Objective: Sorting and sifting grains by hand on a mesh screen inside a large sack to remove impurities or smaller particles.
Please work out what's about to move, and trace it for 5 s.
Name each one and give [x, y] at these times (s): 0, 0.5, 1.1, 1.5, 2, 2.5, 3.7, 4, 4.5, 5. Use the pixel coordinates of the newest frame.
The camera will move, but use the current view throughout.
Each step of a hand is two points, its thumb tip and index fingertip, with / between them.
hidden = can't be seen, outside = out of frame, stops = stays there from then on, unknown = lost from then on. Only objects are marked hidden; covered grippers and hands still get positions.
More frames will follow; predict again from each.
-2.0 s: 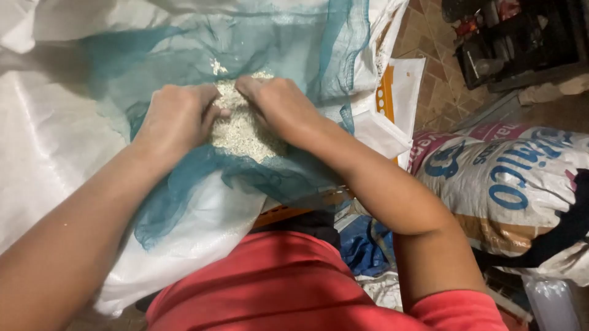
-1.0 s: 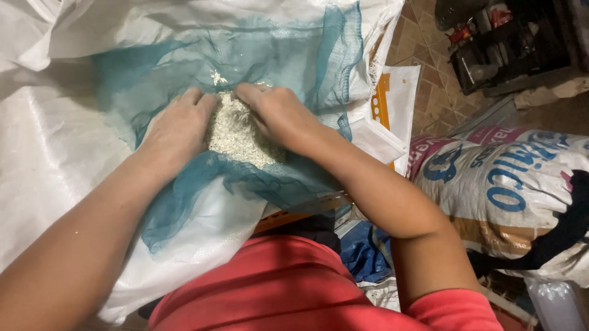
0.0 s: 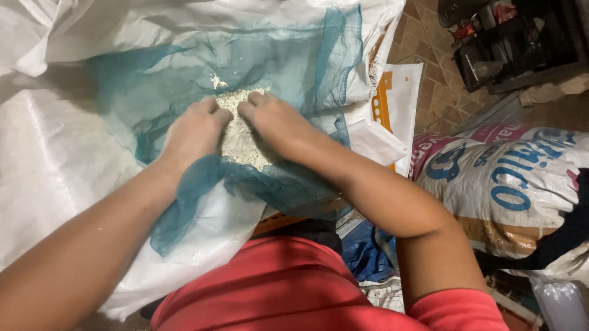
left hand: [223, 133]/[225, 126] [224, 129]/[218, 114] [217, 114]/[209, 114] [216, 118]/[209, 120] [222, 130]/[217, 122] [217, 121]/[212, 119] [227, 154]/[222, 129] [223, 131]/[223, 127] [224, 130]/[215, 120] [196, 130]/[204, 112]
right hand: [256, 126]/[245, 116] [250, 121]/[243, 105] [248, 107]/[243, 99] [250, 102]/[247, 102] [243, 124]/[230, 117] [262, 115]/[241, 100] [258, 146]/[244, 121] [251, 124]/[240, 117] [245, 117]/[244, 106] [244, 124]/[231, 113]

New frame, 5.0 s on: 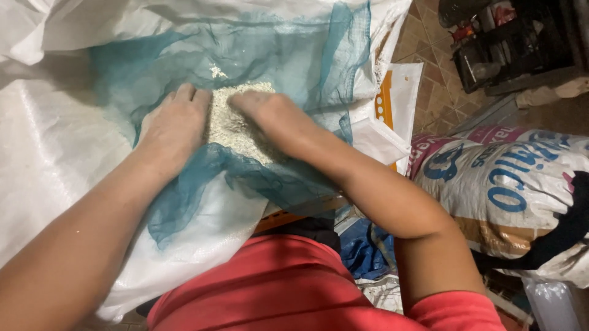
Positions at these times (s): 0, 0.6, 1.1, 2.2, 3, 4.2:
left hand: [196, 125]/[204, 107] [230, 137]/[233, 113] [227, 113]/[214, 111] [228, 146]/[225, 117] [219, 117]/[215, 108] [218, 120]/[228, 94]
right hand: [245, 120]/[231, 108] [262, 137]/[240, 105] [254, 107]/[250, 94] [244, 119]/[248, 104] [253, 103]/[251, 95] [253, 98]/[245, 103]

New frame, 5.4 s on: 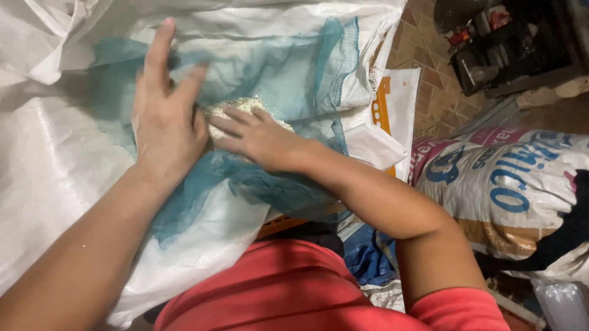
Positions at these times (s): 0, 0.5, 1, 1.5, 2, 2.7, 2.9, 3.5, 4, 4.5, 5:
pile of pale grains: [237, 120] [239, 135] [255, 149] [238, 139] [237, 134] [234, 127] [236, 127] [239, 131] [232, 137] [234, 132] [238, 134]
left hand: [178, 103]/[204, 68] [191, 90]/[221, 58] [239, 135]/[242, 140] [221, 155]/[222, 135] [211, 137]/[207, 112] [234, 152]/[227, 122] [236, 152]/[224, 116] [235, 130]/[231, 100] [220, 132]/[221, 116] [220, 133]/[219, 110] [212, 118]/[207, 120]
right hand: [239, 157]/[213, 145] [251, 124]/[240, 121] [238, 120]/[228, 101] [249, 165]/[234, 106] [263, 137]/[246, 109] [248, 153]/[240, 123] [237, 134]/[235, 106] [242, 117]/[236, 99] [229, 125]/[231, 116] [249, 141]/[225, 110] [241, 106]/[242, 97]

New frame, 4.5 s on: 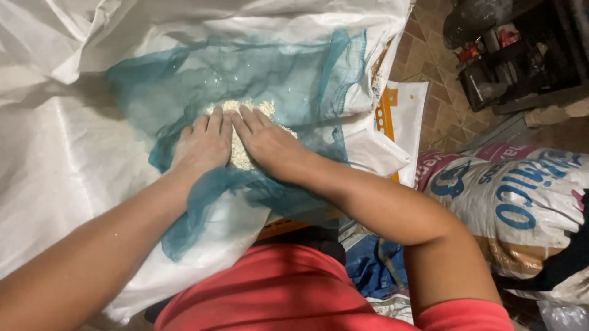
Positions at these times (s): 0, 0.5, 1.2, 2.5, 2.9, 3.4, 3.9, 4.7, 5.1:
pile of pale grains: [240, 134] [244, 136] [230, 133] [243, 129] [245, 132] [249, 119] [245, 130] [250, 132] [250, 131]
left hand: [227, 135]/[227, 113] [220, 120]/[215, 122] [201, 124]/[208, 112] [221, 142]/[230, 124] [214, 122]/[212, 125] [204, 139]/[212, 110] [198, 128]/[210, 111] [231, 116]/[219, 119] [227, 111]/[221, 114]
right hand: [254, 144]/[233, 113] [248, 110]/[250, 101] [233, 132]/[227, 116] [256, 142]/[244, 124] [260, 115]/[258, 105] [236, 161]/[216, 133] [253, 106]/[253, 100] [253, 107]/[256, 101] [256, 101]/[258, 98]

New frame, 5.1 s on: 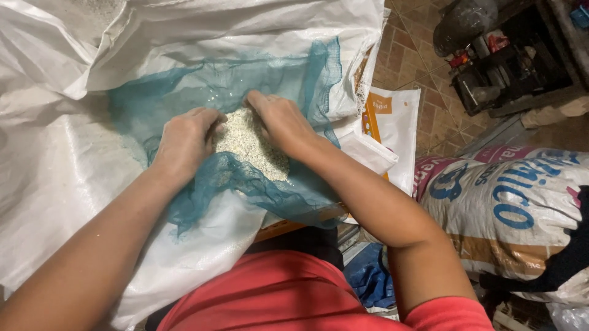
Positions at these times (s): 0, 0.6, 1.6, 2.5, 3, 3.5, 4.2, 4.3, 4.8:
left hand: [224, 124]/[219, 127] [219, 132]/[216, 131] [239, 152]/[232, 141] [225, 139]/[225, 135] [224, 131]/[229, 128] [225, 142]/[225, 134] [229, 160]/[228, 141] [227, 157]/[227, 140] [223, 147]/[223, 144]
right hand: [252, 115]/[253, 112] [240, 141]/[233, 137] [244, 141]/[242, 126] [254, 129]/[246, 118] [262, 131]/[246, 121] [242, 163]/[242, 128] [257, 132]/[247, 126] [257, 127]/[246, 119] [255, 142]/[254, 133]

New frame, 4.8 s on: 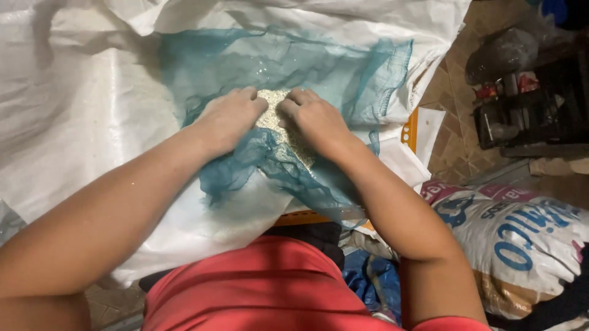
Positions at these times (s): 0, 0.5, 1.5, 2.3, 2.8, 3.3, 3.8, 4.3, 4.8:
pile of pale grains: [278, 120] [272, 119] [282, 126] [265, 128] [272, 127] [274, 127] [277, 113] [272, 125] [278, 112]
left hand: [253, 122]/[254, 118] [254, 119]/[255, 119] [275, 147]/[287, 113] [230, 132]/[249, 114] [250, 109]/[248, 104] [250, 93]/[248, 92] [254, 98]/[255, 87] stops
right hand: [285, 124]/[286, 115] [282, 141]/[275, 116] [310, 86]/[310, 81] [265, 158]/[254, 105] [287, 97]/[283, 90] [296, 80]/[294, 76] [265, 134]/[251, 129] [287, 97]/[290, 94] [266, 133]/[251, 130]

